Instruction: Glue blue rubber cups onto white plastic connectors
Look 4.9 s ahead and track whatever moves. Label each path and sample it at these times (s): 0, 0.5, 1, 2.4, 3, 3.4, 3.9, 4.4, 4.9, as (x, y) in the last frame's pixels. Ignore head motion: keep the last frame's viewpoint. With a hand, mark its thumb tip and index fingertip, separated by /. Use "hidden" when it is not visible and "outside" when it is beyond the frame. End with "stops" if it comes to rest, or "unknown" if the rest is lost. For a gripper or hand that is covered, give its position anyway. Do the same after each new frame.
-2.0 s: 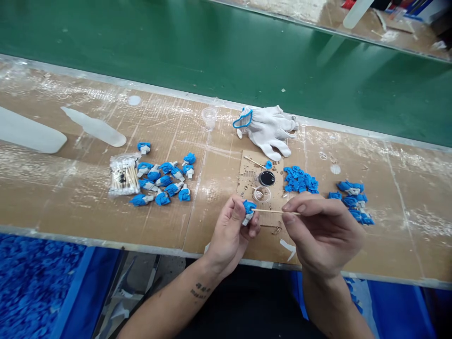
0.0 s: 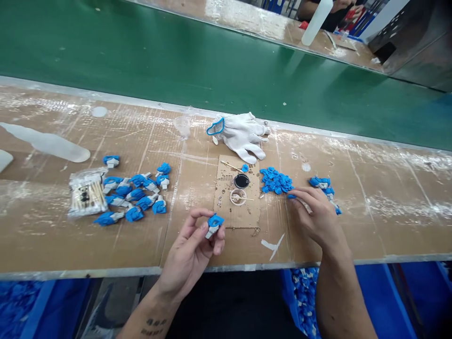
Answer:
blue and white connector: (214, 225) (233, 226) (241, 238) (337, 209) stops
blue and white connector: (162, 181) (162, 181) (162, 181) (160, 183) (222, 252) hidden hidden hidden (200, 207)
blue rubber cup: (290, 197) (253, 230) (243, 239) (338, 209) hidden hidden hidden hidden hidden
left hand: (211, 222)/(211, 218) (233, 228)/(230, 219) (235, 243)/(237, 238) (167, 186)/(169, 181) (182, 210)/(189, 206) (224, 300)/(234, 293) (249, 269)/(254, 258) (233, 273)/(243, 271) (208, 213)/(205, 196)
right hand: (293, 199)/(286, 196) (252, 233)/(248, 229) (246, 241)/(250, 232) (313, 203)/(324, 197) (244, 197)/(240, 199) stops

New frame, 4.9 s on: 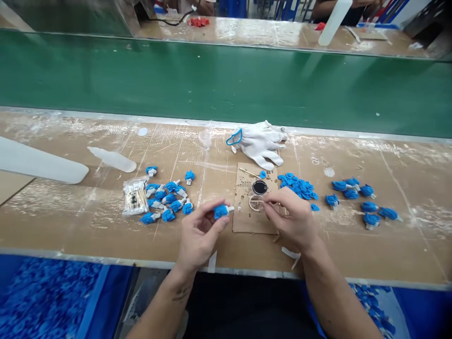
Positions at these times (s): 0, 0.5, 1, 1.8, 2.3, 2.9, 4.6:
wooden glue swab: (261, 201) (269, 199) (274, 196) (262, 205) stops
blue and white connector: (222, 211) (230, 200) (241, 210) (253, 216) (238, 220) (238, 227) (257, 255)
blue rubber cup: (315, 207) (315, 207) (315, 207) (315, 207) (315, 207) (311, 210) (262, 252)
left hand: (229, 216)/(227, 201) (234, 202)/(225, 186) (244, 211)/(237, 196) (256, 216)/(250, 209) (239, 223)/(235, 214) (244, 230)/(239, 219) (263, 260)/(264, 249)
right hand: (266, 201)/(262, 205) (277, 200)/(278, 199) (287, 195)/(294, 192) (271, 210)/(272, 205) (266, 215)/(261, 212) (312, 210)/(310, 210) (266, 263)/(259, 270)

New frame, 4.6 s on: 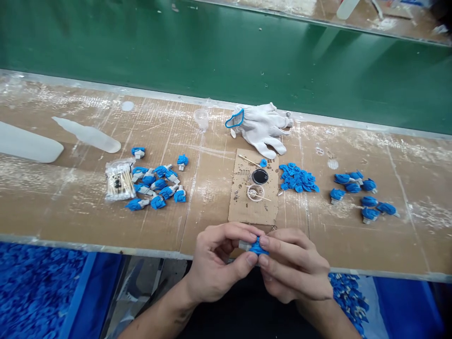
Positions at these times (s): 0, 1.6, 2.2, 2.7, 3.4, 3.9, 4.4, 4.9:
wooden glue swab: (260, 196) (260, 196) (255, 192) (278, 208) (266, 216) (276, 196) (259, 198) (259, 198)
blue and white connector: (251, 246) (355, 197) stops
blue and white connector: (182, 162) (180, 159) (222, 201) (244, 211) (248, 216) (234, 214) (218, 208) (228, 212)
left hand: (261, 256)/(264, 245) (185, 165)/(185, 151) (226, 207)/(221, 190) (250, 218)/(243, 204) (255, 223)/(247, 210) (238, 220)/(234, 208) (220, 212)/(217, 203) (230, 217)/(227, 207)

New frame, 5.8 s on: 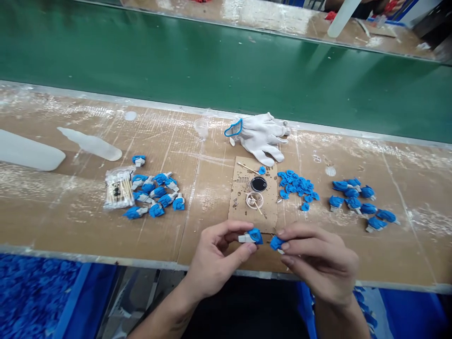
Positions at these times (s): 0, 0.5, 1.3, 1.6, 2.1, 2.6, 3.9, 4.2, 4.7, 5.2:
blue and white connector: (251, 237) (255, 248) (264, 275) (268, 274) (278, 267) (275, 269) (351, 215) stops
blue and white connector: (179, 202) (179, 202) (179, 202) (179, 202) (179, 202) (179, 202) (180, 200) (199, 210) (213, 211) (231, 218)
blue rubber cup: (277, 243) (265, 251) (271, 279) (275, 280) (284, 272) (279, 274) hidden hidden hidden hidden
left hand: (257, 245)/(255, 230) (261, 262)/(265, 239) (270, 292)/(263, 282) (271, 294)/(261, 283) (252, 282)/(263, 263) (262, 285)/(266, 299) (179, 205)/(187, 196) (190, 206)/(204, 203) (219, 214)/(221, 202) (234, 226)/(232, 213)
right hand: (281, 248)/(280, 251) (268, 255)/(273, 249) (272, 316)/(258, 265) (279, 337)/(259, 258) (262, 296)/(265, 257) (262, 283)/(263, 258) unknown

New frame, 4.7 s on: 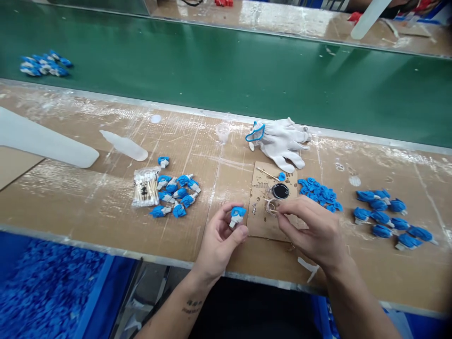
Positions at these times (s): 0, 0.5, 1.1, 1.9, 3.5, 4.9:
wooden glue swab: (275, 211) (294, 221) (277, 232) (281, 209) (281, 209) (276, 206)
blue and white connector: (237, 217) (254, 225) (257, 228) (252, 229) (398, 221) hidden
blue and white connector: (193, 186) (193, 186) (193, 186) (193, 186) (192, 184) (243, 173)
blue rubber cup: hidden hidden hidden (325, 218) (399, 219) hidden
left hand: (243, 220)/(242, 207) (255, 232)/(254, 219) (261, 235)/(257, 222) (252, 234)/(250, 224) (194, 198)/(195, 181) (256, 180)/(249, 165)
right hand: (283, 210)/(278, 216) (307, 226)/(315, 230) (294, 236)/(297, 242) (329, 218)/(322, 216) (381, 218)/(385, 204) (285, 206)/(280, 212)

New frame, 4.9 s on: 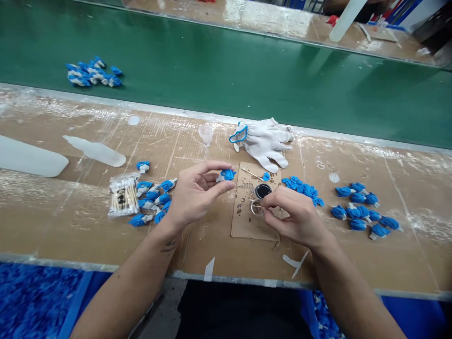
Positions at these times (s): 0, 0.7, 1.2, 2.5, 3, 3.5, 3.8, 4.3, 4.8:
wooden glue swab: (260, 207) (284, 200) (273, 205) (269, 212) hidden hidden hidden hidden hidden
blue and white connector: (226, 176) (246, 197) (251, 203) (256, 203) (267, 218) (270, 226) (277, 227) (284, 231) (293, 244)
blue rubber cup: hidden hidden hidden (302, 215) (272, 219) (275, 228) (282, 230) (289, 236) (299, 248)
left hand: (239, 184)/(231, 168) (255, 207)/(239, 197) (260, 211)/(244, 203) (263, 215)/(260, 196) (269, 228)/(273, 226) (265, 235)/(269, 230) (268, 233)/(276, 226) (266, 229)/(286, 228) (270, 239)/(290, 244)
right hand: (268, 206)/(264, 213) (299, 201)/(304, 208) (280, 208)/(286, 214) (297, 218)/(306, 204) (267, 228)/(277, 218) (270, 237)/(269, 213) (274, 236)/(270, 220) (280, 239)/(275, 223) (288, 252)/(281, 241)

